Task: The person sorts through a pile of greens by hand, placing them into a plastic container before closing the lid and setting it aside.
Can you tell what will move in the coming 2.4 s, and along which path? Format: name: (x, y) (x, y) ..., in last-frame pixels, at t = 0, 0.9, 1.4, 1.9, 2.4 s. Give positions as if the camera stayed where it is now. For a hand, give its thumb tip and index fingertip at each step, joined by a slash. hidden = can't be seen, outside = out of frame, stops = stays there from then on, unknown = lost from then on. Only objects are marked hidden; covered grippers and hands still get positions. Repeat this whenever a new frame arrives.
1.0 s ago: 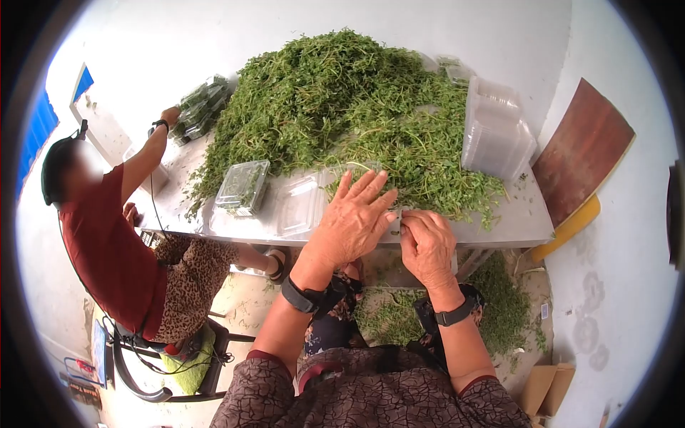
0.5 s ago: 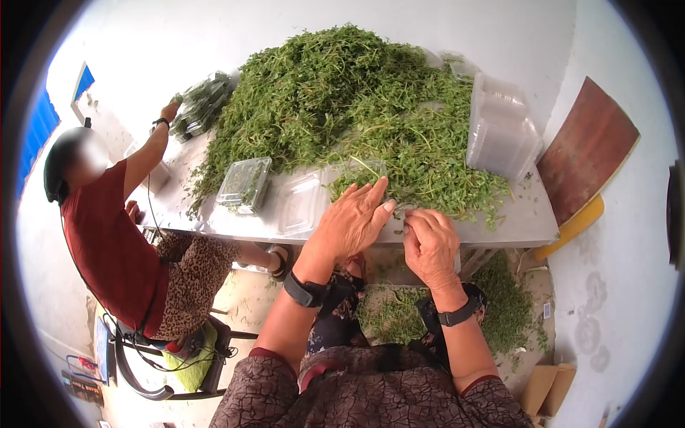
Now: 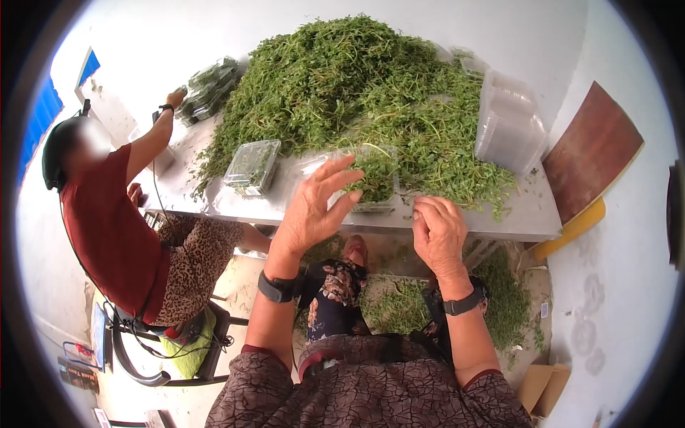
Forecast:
left hand: (357, 195)/(361, 171) (375, 215)/(373, 201) (383, 217)/(379, 186) (353, 213)/(365, 197) (363, 212)/(354, 192)

